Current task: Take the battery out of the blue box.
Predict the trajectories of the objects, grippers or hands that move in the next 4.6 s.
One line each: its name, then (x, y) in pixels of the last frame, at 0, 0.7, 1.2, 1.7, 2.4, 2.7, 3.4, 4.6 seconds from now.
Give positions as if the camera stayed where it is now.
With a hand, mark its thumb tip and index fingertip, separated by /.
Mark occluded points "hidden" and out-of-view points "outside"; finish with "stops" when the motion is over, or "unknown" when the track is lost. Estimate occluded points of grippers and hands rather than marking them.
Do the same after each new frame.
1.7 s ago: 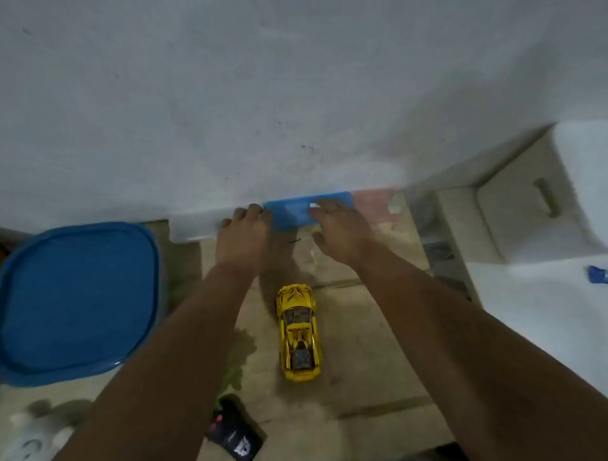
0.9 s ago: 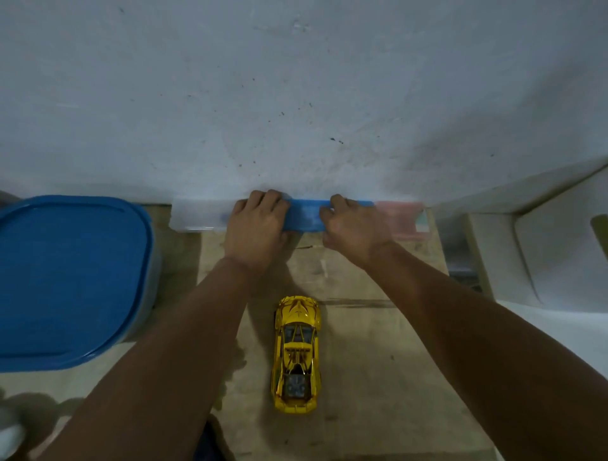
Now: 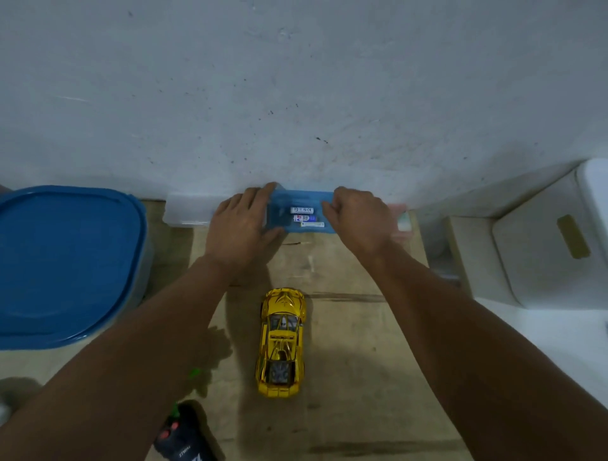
blue rectangular plastic box: (318, 212) (304, 209) (309, 215) (316, 215) stops
bunch of white and blue batteries: (306, 217) (293, 213) (291, 222) (293, 222) (303, 221) (329, 215) (335, 227) (313, 241)
left hand: (284, 231)/(269, 186) (276, 228)/(269, 181) (277, 226)/(268, 181) (281, 231)/(270, 193) (258, 199)/(263, 196) (254, 200)/(258, 197) (272, 226)/(271, 204) (265, 239)/(266, 214)
right hand: (328, 200)/(340, 209) (299, 221)/(300, 210) (283, 219)/(294, 219) (290, 224)/(291, 216) (307, 222)/(300, 211) (331, 215)/(324, 204) (339, 227)/(337, 209) (317, 244)/(314, 234)

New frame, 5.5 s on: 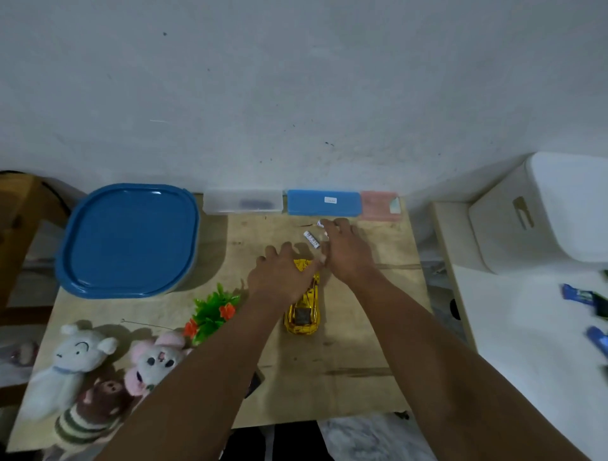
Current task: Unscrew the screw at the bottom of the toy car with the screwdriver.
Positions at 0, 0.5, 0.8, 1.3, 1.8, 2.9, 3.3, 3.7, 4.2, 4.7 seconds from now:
clear rectangular plastic box: (243, 201) (243, 201) (231, 196) (225, 191) (224, 196) (213, 203) (215, 199) stops
black-handled screwdriver: hidden hidden hidden hidden hidden (246, 202) (246, 202) (245, 203) (249, 214) (251, 216)
bunch of white and blue batteries: (315, 234) (304, 227) stops
left hand: (322, 257)/(289, 250) (244, 224)/(225, 193) (234, 219)/(219, 195) (234, 210)/(207, 193) (235, 213)/(213, 193) (233, 215)/(193, 185) (225, 210)/(197, 190) (229, 216)/(206, 191) stops
right hand: (324, 249)/(324, 223) (267, 213)/(258, 201) (260, 217)/(258, 204) (248, 210)/(252, 198) (255, 214)/(257, 201) (250, 201)/(247, 189) (255, 194)/(261, 195) (253, 211)/(254, 202) (250, 211)/(257, 212) (255, 215)/(252, 214)

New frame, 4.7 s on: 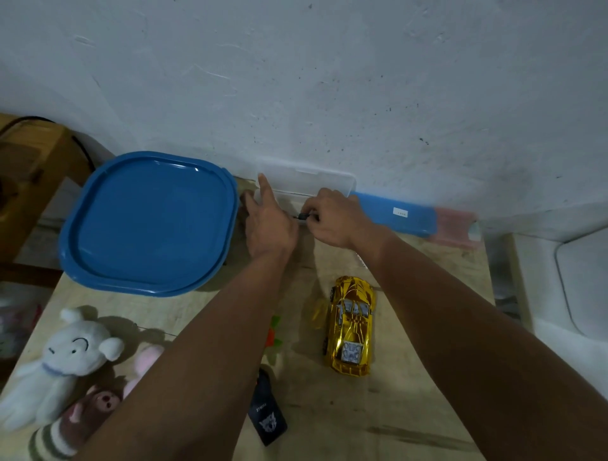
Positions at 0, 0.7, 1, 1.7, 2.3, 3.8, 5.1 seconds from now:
clear rectangular plastic box: (301, 193) (336, 198) stops
gold toy car: (351, 325) (351, 325) (351, 325) (357, 312) (293, 266) (419, 330) (339, 322)
black-handled screwdriver: (306, 216) (361, 203) (415, 291) (401, 306) hidden (547, 458) (411, 295)
left hand: (279, 215)/(257, 174) (308, 216)/(296, 181) (388, 295)/(356, 259) (378, 324)/(345, 264) (307, 222)/(340, 239) (442, 300)/(440, 294) (349, 311)/(337, 288)
right hand: (307, 216)/(303, 214) (369, 209)/(360, 199) (421, 302)/(413, 286) (399, 311)/(406, 298) (343, 272)/(343, 236) (439, 383)/(467, 296) (405, 330)/(395, 315)

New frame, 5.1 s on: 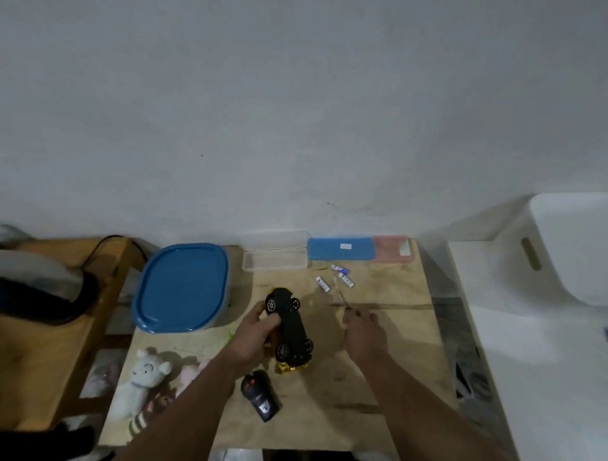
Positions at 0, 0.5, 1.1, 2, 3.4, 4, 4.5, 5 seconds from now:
gold toy car: (289, 329) (271, 317) (255, 290) (253, 290) (264, 301) (265, 300) (260, 297) (260, 294)
black-handled screwdriver: (346, 304) (340, 298) (289, 289) (286, 293) (294, 301) (284, 299) (280, 290) (268, 287)
black battery cover: (292, 330) (273, 317) (258, 290) (256, 291) (269, 306) (271, 305) (266, 300) (263, 296)
left hand: (285, 319)/(283, 307) (262, 305)/(273, 297) (246, 277)/(261, 279) (245, 281)/(265, 274) (259, 293)/(275, 281) (262, 292)/(278, 278) (257, 284)/(273, 272) (249, 282)/(266, 276)
right hand: (352, 331)/(346, 321) (349, 304)/(338, 296) (294, 287)/(290, 279) (295, 289)/(288, 281) (311, 286)/(313, 306) (300, 283)/(317, 301) (298, 281)/(312, 292) (284, 274)/(305, 286)

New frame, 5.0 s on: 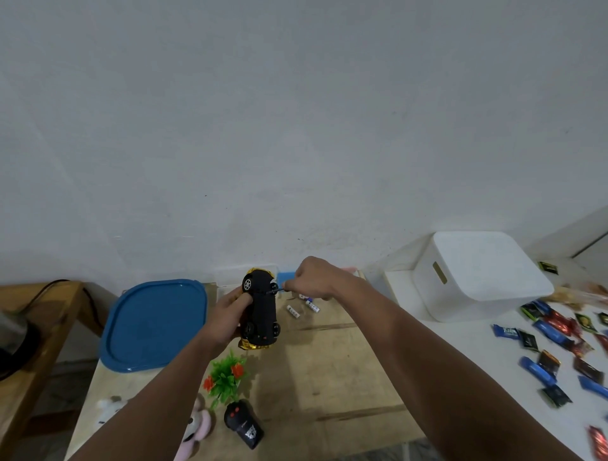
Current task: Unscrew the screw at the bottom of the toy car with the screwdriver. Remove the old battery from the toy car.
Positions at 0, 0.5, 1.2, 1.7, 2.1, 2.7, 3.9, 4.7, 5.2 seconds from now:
gold toy car: (259, 308) (259, 308) (261, 312) (264, 310) (266, 310) (276, 314) (276, 325) (276, 325) (264, 330)
black-handled screwdriver: (281, 290) (277, 290) (280, 290) (286, 284) (339, 328) (318, 330) hidden (314, 321) (314, 321)
black battery cover: (263, 309) (262, 309) (264, 312) (267, 308) (269, 308) (278, 311) (280, 321) (292, 295) (302, 355)
blue and white AA battery: hidden hidden hidden hidden hidden hidden hidden (276, 316) (265, 322)
blue and white AA battery: hidden hidden hidden hidden hidden hidden hidden (276, 322) (265, 328)
blue and white AA battery: hidden hidden hidden hidden hidden hidden hidden (277, 328) (266, 335)
left hand: (249, 299)/(264, 293) (249, 296)/(263, 299) (250, 299)/(264, 301) (255, 299)/(271, 302) (257, 300)/(271, 303) (265, 308)/(277, 310) (268, 316)/(280, 320) (268, 314)/(281, 316) (258, 321)/(271, 320)
right hand: (286, 284)/(302, 293) (278, 287)/(300, 290) (286, 291)/(302, 288) (293, 282)/(304, 286) (338, 331)/(343, 338) (317, 333)/(321, 328) (283, 316)/(282, 307) (302, 286)/(302, 286) (310, 345)/(312, 349)

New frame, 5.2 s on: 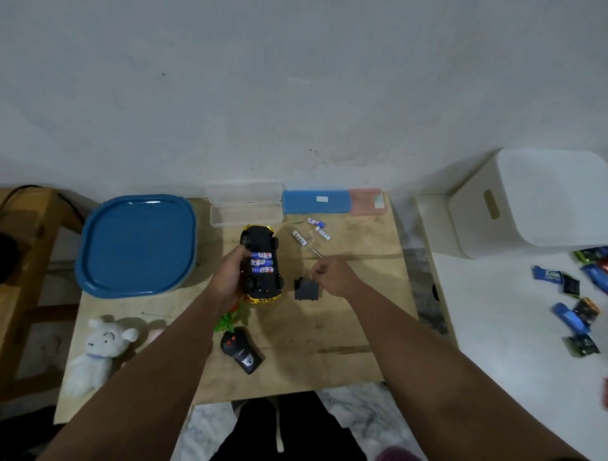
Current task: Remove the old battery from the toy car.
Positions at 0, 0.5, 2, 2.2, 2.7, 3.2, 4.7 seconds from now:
gold toy car: (260, 264) (263, 253) (268, 252) (266, 251) (267, 261) (260, 272) (262, 262)
blue and white AA battery: (261, 256) (264, 245) (270, 252) (271, 248) (282, 245) hidden hidden
left hand: (253, 254)/(269, 253) (256, 245)/(272, 244) (262, 237)/(274, 222) (263, 229)/(275, 219) (263, 235)/(274, 231) (258, 245)/(280, 258) (262, 240)/(267, 230)
right hand: (316, 278)/(317, 282) (317, 281)/(317, 285) (269, 242)/(277, 250) (273, 240)/(276, 244) (291, 244)/(292, 247) (271, 263)/(261, 257) (284, 265)/(276, 265)

